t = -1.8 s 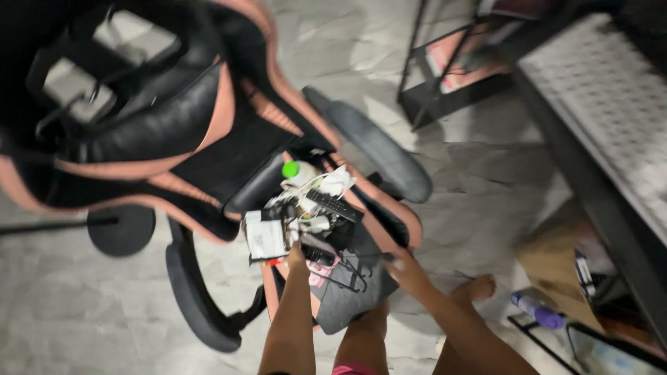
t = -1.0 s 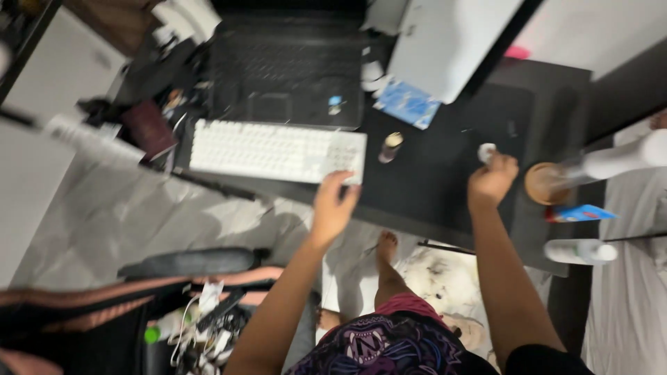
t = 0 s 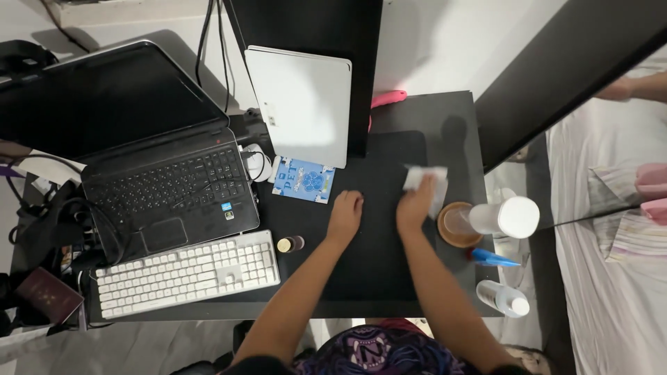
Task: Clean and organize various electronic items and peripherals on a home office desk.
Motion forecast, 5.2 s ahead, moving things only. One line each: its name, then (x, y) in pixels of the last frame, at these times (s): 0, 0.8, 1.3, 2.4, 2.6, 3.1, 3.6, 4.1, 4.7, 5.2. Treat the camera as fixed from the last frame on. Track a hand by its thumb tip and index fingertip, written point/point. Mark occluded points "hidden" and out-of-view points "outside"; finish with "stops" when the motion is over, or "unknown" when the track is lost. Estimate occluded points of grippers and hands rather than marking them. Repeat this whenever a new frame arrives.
white cleaning wipe: (427, 183) (383, 225) (399, 133) (366, 287) (364, 271) (325, 283) (407, 270) (377, 158) (429, 174) (383, 242)
left hand: (360, 201)/(360, 198) (315, 286)/(312, 282) (310, 307)/(307, 304) (314, 301)/(311, 296) (312, 309)/(309, 303) (308, 309)/(305, 305) (313, 303)/(310, 299) (315, 300)/(312, 296) (316, 294)/(313, 290) (294, 326)/(290, 319)
right hand: (413, 190)/(427, 173) (386, 240)/(378, 225) (392, 142)/(380, 132) (369, 299)/(354, 293) (371, 276)/(360, 269) (340, 306)/(324, 289) (426, 295)/(403, 276) (382, 176)/(374, 164) (409, 179)/(419, 173) (378, 251)/(379, 244)

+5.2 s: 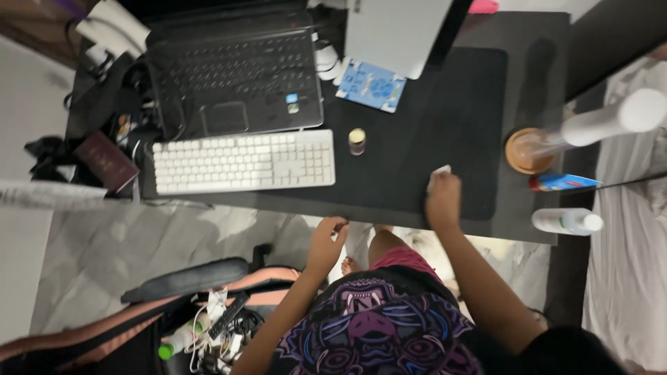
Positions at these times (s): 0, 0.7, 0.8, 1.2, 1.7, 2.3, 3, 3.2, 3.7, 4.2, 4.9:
white cleaning wipe: (441, 173) (437, 88) (421, 115) hidden hidden hidden hidden hidden hidden hidden hidden
blue tube with red cap: (564, 182) (564, 182) (564, 182) (564, 182) (564, 182) (564, 182) (605, 188) (597, 196) (611, 172) (476, 167) (272, 306)
small white bottle with green label: (567, 221) (567, 221) (567, 221) (567, 221) (567, 221) (567, 221) (605, 222) (608, 227) (651, 206) (497, 196) (300, 262)
left hand: (347, 228)/(344, 222) (313, 258)/(308, 254) (322, 247)/(317, 243) (296, 255)/(295, 255) (218, 327)/(222, 325) (385, 171)/(376, 154) (587, 199)/(589, 186) (584, 200)/(580, 192) (611, 168)/(602, 157) (473, 154)/(466, 155) (273, 299)/(275, 306)
right hand: (434, 180)/(434, 175) (440, 93)/(442, 74) (427, 122)/(423, 102) (390, 199)/(381, 199) (437, 160)/(426, 162) (496, 204)/(483, 210) (581, 216)/(601, 224) (601, 221)/(615, 227) (662, 189)/outside (482, 172)/(501, 171) (292, 265)/(294, 246)

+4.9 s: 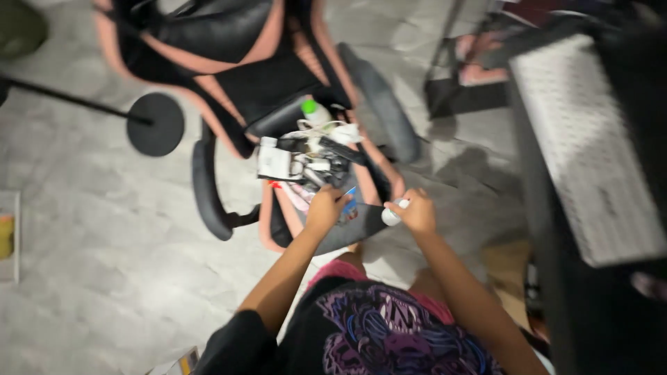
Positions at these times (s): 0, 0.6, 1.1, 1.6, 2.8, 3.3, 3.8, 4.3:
white cleaning wipe: hidden hidden (429, 256) outside outside hidden hidden hidden
blue tube with red cap: (349, 203) (301, 176) (280, 161) (280, 161) hidden hidden hidden hidden
small white bottle with green label: (395, 213) (337, 187) (326, 186) (326, 186) hidden hidden hidden hidden
left hand: (350, 198)/(342, 201) (297, 179)/(296, 182) (310, 207)/(304, 204) (486, 267)/(490, 262) outside outside outside outside
right hand: (386, 204)/(405, 200) (335, 188)/(332, 177) (438, 254)/(443, 248) outside outside outside outside outside

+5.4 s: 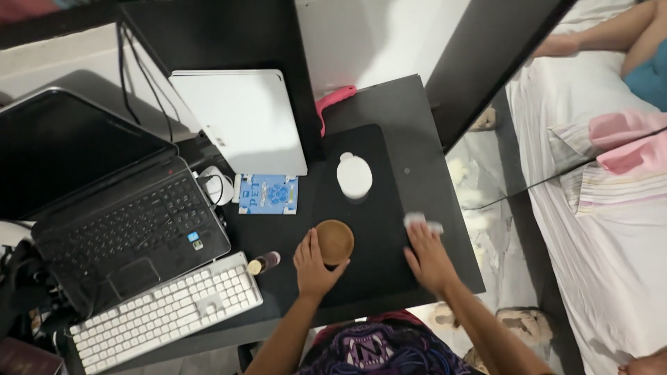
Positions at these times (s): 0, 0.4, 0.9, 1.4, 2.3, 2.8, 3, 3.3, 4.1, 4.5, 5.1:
white cleaning wipe: (421, 222) (400, 117) (417, 144) (388, 87) (419, 74) (410, 137) (419, 193) (423, 243) (399, 256) (412, 255) (413, 303)
left hand: (347, 259)/(313, 229) (349, 260)/(316, 229) (353, 259)/(319, 229) (351, 258)/(318, 228) (354, 260)/(319, 229) (351, 258)/(319, 227) (349, 257)/(317, 226) (350, 256)/(319, 225) (387, 263)/(387, 249) (386, 243)/(382, 244) (417, 282)/(419, 278)
right hand: (409, 251)/(411, 227) (384, 137)/(389, 121) (399, 163)/(407, 146) (377, 99)/(376, 94) (423, 74)/(422, 67) (418, 155)/(398, 138) (430, 215)/(407, 194) (435, 244)/(423, 238) (418, 258)/(410, 240) (438, 249)/(432, 242) (433, 306)/(413, 281)

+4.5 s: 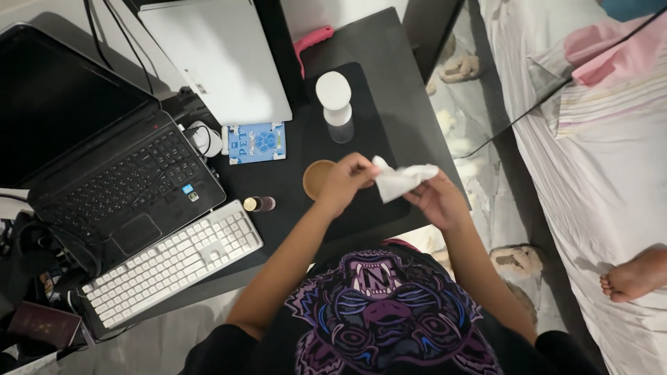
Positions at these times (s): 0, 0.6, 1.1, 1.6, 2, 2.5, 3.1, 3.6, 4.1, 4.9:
white cleaning wipe: (401, 180) (405, 225) (417, 182) (442, 161) (452, 164) (407, 72) (412, 74) (461, 194) (390, 89) (369, 44)
left hand: (375, 169)/(372, 172) (407, 204)/(409, 200) (367, 196)/(367, 193) (362, 204)/(362, 203) (352, 218)/(351, 218) (349, 231)/(348, 229) (344, 234)/(343, 231) (345, 193)/(341, 183) (443, 76)/(430, 65) (356, 77)/(364, 43)
right hand: (427, 173)/(421, 168) (424, 225)/(404, 207) (418, 208)/(414, 190) (439, 160)/(452, 147) (458, 176)/(453, 163) (381, 94)/(409, 68) (381, 95)/(417, 70) (434, 202)/(475, 189) (375, 112)/(396, 93) (389, 111)/(385, 84)

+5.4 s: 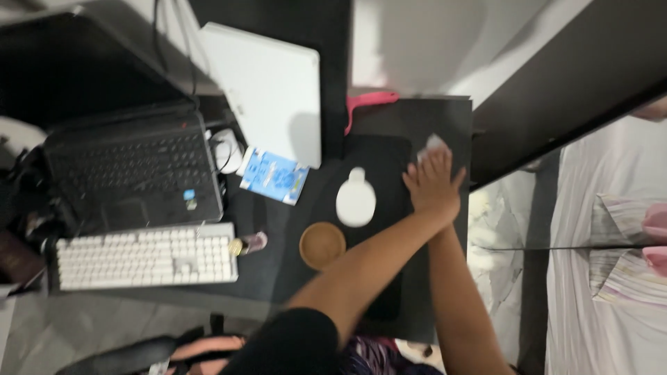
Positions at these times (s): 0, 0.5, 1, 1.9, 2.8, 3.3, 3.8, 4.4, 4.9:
white cleaning wipe: (432, 149) (419, 310) (378, 201) (395, 261) hidden hidden hidden hidden (405, 152)
round wooden coaster: (322, 246) (322, 246) (322, 246) (322, 246) (322, 246) (372, 222) (443, 136) (425, 129) (425, 129)
tall white and clear spray bottle: (356, 200) (345, 206) (380, 125) (376, 141) (440, 167) (497, 111) (489, 102) (456, 102) (459, 99)
left hand: (456, 176)/(438, 152) (360, 241)/(347, 185) (399, 117)/(393, 64) (394, 138)/(385, 73) (360, 259)/(347, 215) (351, 212)/(351, 209) (421, 132)/(418, 133) (293, 138)/(285, 128) (246, 94)/(224, 83)
right hand: (407, 228)/(412, 204) (428, 325)/(422, 307) (385, 221)/(380, 197) (411, 265)/(396, 254) (413, 168)/(450, 152) (469, 108)/(508, 85) (465, 100)/(490, 86) (430, 122)/(468, 90) (390, 148)/(405, 137)

